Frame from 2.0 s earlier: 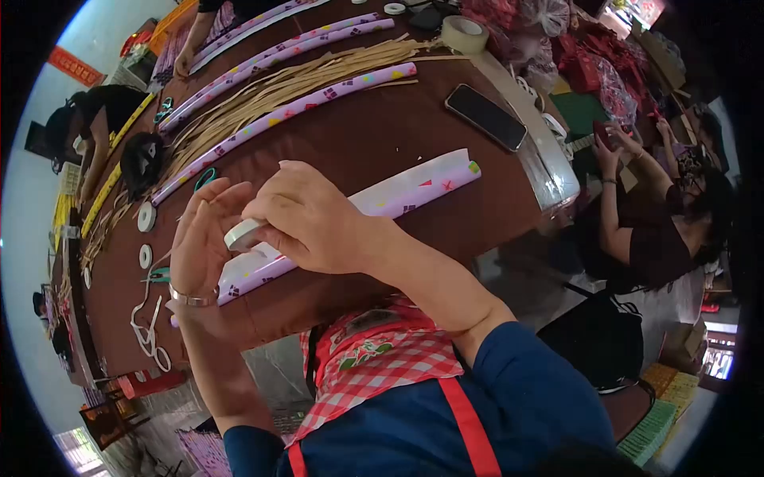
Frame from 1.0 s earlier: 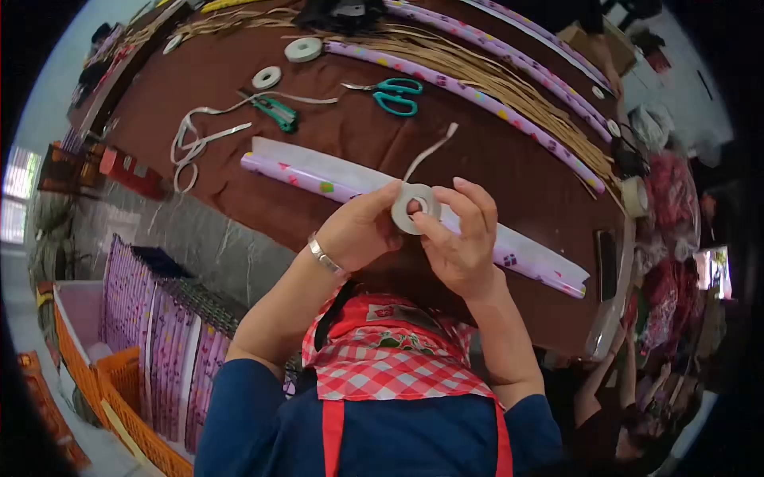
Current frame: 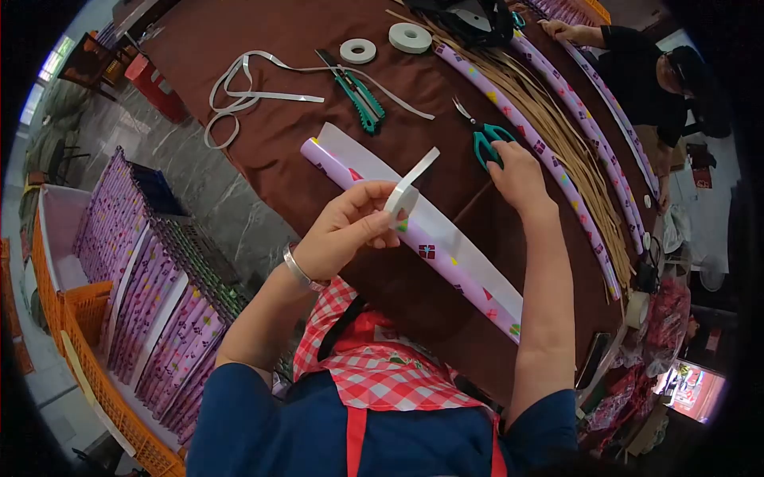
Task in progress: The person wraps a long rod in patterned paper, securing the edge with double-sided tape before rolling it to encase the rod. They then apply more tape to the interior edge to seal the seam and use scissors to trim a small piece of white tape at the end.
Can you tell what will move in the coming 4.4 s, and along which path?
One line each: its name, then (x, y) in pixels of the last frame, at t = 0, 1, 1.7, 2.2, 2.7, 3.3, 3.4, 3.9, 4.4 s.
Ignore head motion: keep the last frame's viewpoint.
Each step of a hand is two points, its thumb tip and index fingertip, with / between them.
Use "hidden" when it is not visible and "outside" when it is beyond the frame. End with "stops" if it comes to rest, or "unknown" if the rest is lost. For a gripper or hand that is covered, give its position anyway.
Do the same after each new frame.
white double-sided tape roll: (401, 204) (455, 152) (457, 168) (453, 173) (458, 178) (463, 172) (470, 163) stops
teal-handled scissors: (483, 135) (522, 210) (500, 202) (499, 200) (507, 203) (516, 198) stops
small piece of white tape: hidden hidden hidden hidden hidden (498, 150) (483, 135) (361, 165) (351, 154)
left hand: (389, 214)/(401, 194) (465, 160)/(468, 143) (464, 175)/(472, 159) (454, 167)/(460, 147) (487, 159)/(487, 154) (492, 149)/(490, 145) (476, 134)/(473, 129) (353, 166)/(354, 162) (344, 161)/(344, 156)
right hand: (494, 161)/(495, 149) (514, 224)/(528, 188) (488, 220)/(505, 183) (485, 218)/(504, 189) (497, 223)/(513, 188) (507, 214)/(519, 186) (509, 208)/(523, 178) (514, 204)/(536, 185) (522, 197)/(534, 181)

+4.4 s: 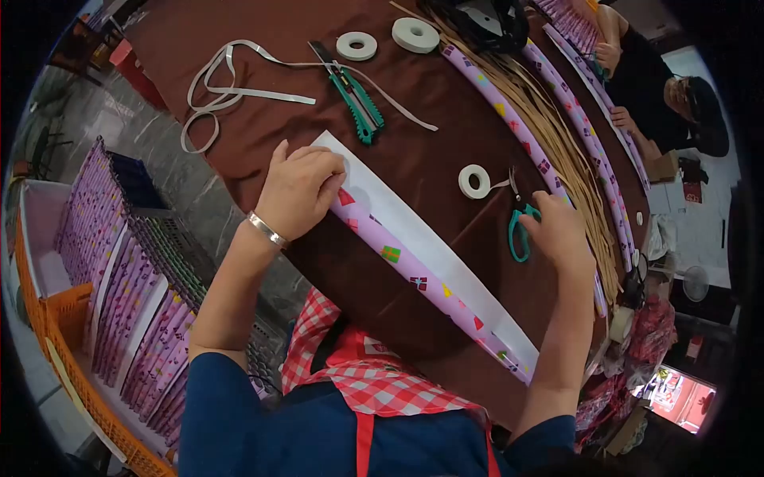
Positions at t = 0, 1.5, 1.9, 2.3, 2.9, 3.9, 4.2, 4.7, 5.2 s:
rod in purple patterned wrapping paper: (424, 268) (387, 235) (384, 232) (382, 231) (382, 232) (383, 234) (383, 233) (387, 233) (386, 239)
small piece of white tape: (345, 168) hidden (318, 146) (315, 146) (315, 144) (317, 147) (317, 143) (342, 148) hidden
right hand: (523, 220)/(537, 204) (332, 133)/(339, 124) (328, 139)/(337, 124) (333, 129)/(339, 124) (328, 137)/(337, 130) (337, 135)/(338, 135) (339, 138)/(333, 132) (363, 154)/(358, 149) (358, 184)/(358, 174)

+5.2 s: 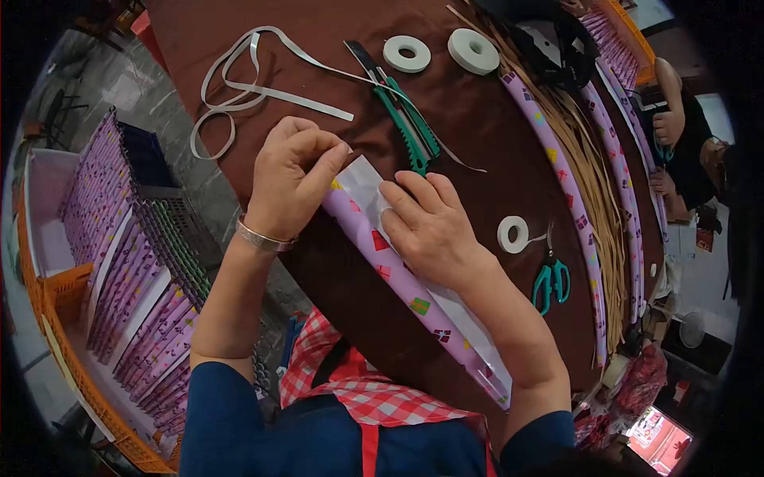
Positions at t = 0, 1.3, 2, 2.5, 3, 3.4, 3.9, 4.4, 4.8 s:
left hand: (339, 154)/(336, 151) (358, 162)/(352, 161) (353, 162)/(347, 155) (352, 164)/(347, 164) (354, 165)/(348, 165) (355, 165)/(348, 164) (353, 162)/(347, 164) (353, 165)/(349, 164) (364, 176)/(365, 170)
right hand: (393, 227)/(394, 216) (388, 220)/(386, 207) stops

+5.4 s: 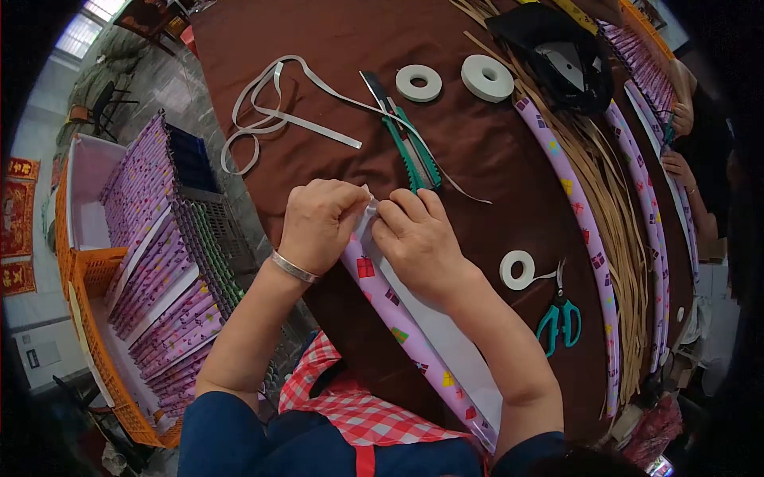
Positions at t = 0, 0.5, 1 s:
left hand: (360, 206)/(361, 198) (362, 212)/(363, 207) (358, 185)/(357, 181)

